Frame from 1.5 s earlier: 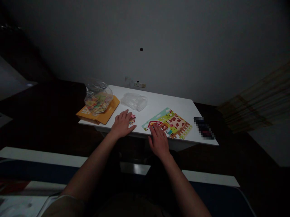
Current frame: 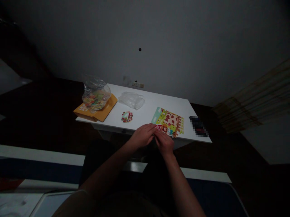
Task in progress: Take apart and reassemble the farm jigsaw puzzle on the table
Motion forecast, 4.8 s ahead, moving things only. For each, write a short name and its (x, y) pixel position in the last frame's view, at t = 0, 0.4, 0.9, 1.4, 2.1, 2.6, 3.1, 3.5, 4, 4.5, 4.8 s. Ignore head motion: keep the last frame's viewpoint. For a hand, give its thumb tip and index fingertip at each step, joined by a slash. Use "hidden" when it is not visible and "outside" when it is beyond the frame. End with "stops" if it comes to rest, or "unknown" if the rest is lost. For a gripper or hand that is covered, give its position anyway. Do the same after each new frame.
farm jigsaw puzzle: (168, 122) (166, 120) (165, 119) stops
stack of multicolored puzzle pieces: hidden hidden (159, 128) (160, 129) (160, 130) (151, 129) (140, 122) (142, 123) stops
left hand: (152, 136)/(157, 130) (153, 132)/(156, 130) (154, 129)/(156, 128) (155, 129)/(156, 130) (156, 130)/(158, 130) (148, 126)/(151, 126) (144, 127)/(145, 121) (153, 133)/(155, 124) (157, 131)/(160, 130) (155, 125)/(157, 126) (156, 130)/(159, 129)
right hand: (155, 136)/(152, 133) (163, 133)/(159, 130) (160, 130)/(159, 128) (159, 130)/(160, 130) (164, 131)/(162, 130) (151, 133)/(154, 127) (155, 136)/(157, 127) (160, 139)/(161, 129) stops

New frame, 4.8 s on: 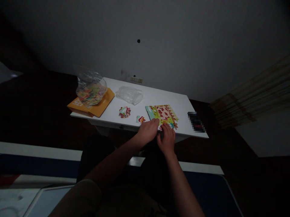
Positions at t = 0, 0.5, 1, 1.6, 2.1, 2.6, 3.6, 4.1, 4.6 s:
left hand: (154, 126)/(157, 125) (151, 116)/(153, 116) (141, 124)/(143, 123) (158, 130)/(159, 124) (163, 131)/(162, 119) (164, 131)/(162, 120) (167, 124)/(165, 116) stops
right hand: (160, 135)/(161, 126) (160, 135)/(161, 126) (159, 134)/(161, 126) (164, 133)/(163, 129) (170, 129)/(168, 125) (176, 124)/(175, 124) (169, 133)/(170, 129) (172, 132)/(172, 130) (186, 125)/(184, 126)

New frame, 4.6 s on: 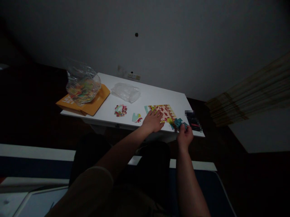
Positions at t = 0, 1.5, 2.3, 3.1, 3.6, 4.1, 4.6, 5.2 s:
stack of multicolored puzzle pieces: (137, 118) (137, 118) (137, 118) (137, 118) (138, 120) (140, 114) (142, 110) hidden
left hand: (164, 123)/(162, 114) (159, 130)/(163, 121) (168, 127)/(165, 118) (141, 129)/(141, 132) (135, 125)/(140, 116) (142, 115)/(144, 110) (141, 114)/(144, 111) (139, 110)/(141, 108)
right hand: (183, 124)/(182, 125) (171, 131)/(172, 123) (182, 130)/(180, 127) (154, 119)/(151, 115) (145, 123)/(142, 116) (156, 131)/(155, 124) (158, 130)/(156, 124) (157, 125)/(155, 119)

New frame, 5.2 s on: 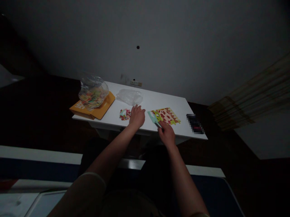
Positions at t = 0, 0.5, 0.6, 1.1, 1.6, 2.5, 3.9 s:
left hand: (143, 114)/(144, 112) (142, 116)/(146, 110) (142, 116)/(146, 110) (141, 116)/(146, 112) (149, 130)/(153, 128) (143, 135)/(147, 125) (152, 119)/(155, 112)
right hand: (160, 128)/(158, 123) (152, 129)/(149, 124) (152, 128)/(148, 123) (150, 129)/(147, 122) (154, 129)/(155, 123) (164, 124)/(162, 122) (162, 122)/(163, 120)

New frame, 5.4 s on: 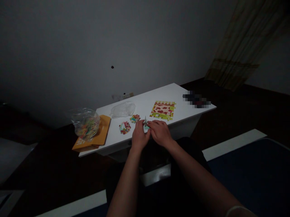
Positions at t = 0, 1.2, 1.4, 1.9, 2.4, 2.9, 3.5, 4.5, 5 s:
bunch of pale green puzzle pieces: (146, 125) (148, 125) (148, 125) (150, 126) (149, 124) (149, 124) hidden hidden (154, 123)
left hand: (148, 129)/(145, 120) (142, 127)/(146, 118) (142, 125)/(145, 124) (147, 126)/(151, 122) (139, 119)/(140, 114) (139, 119)/(141, 115) (154, 133)/(156, 121) (156, 134)/(157, 122) (157, 132)/(152, 119)
right hand: (152, 129)/(146, 125) (152, 131)/(149, 127) (154, 133)/(149, 128) (155, 135)/(150, 125) (166, 129)/(163, 120) (172, 125)/(170, 122) (167, 126)/(164, 121) (171, 107)/(171, 110) (168, 111)/(167, 111)

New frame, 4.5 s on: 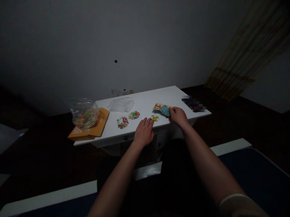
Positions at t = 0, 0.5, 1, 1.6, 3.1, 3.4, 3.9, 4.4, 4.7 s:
bunch of pale green puzzle pieces: hidden (151, 122) (147, 124) stops
left hand: (152, 132)/(154, 121) (153, 130)/(150, 117) (146, 124)/(143, 112) (145, 127)/(145, 122) (148, 127)/(147, 122) (147, 127)/(147, 120) (146, 129)/(147, 122) (148, 126)/(148, 123) (148, 126)/(148, 122)
right hand: (169, 108)/(168, 112) (166, 111)/(166, 112) (156, 116)/(154, 117) (153, 120)/(150, 119) (160, 129)/(154, 123) (162, 124)/(156, 119) (157, 131)/(149, 129) (137, 115)/(133, 114) (146, 114)/(139, 110)

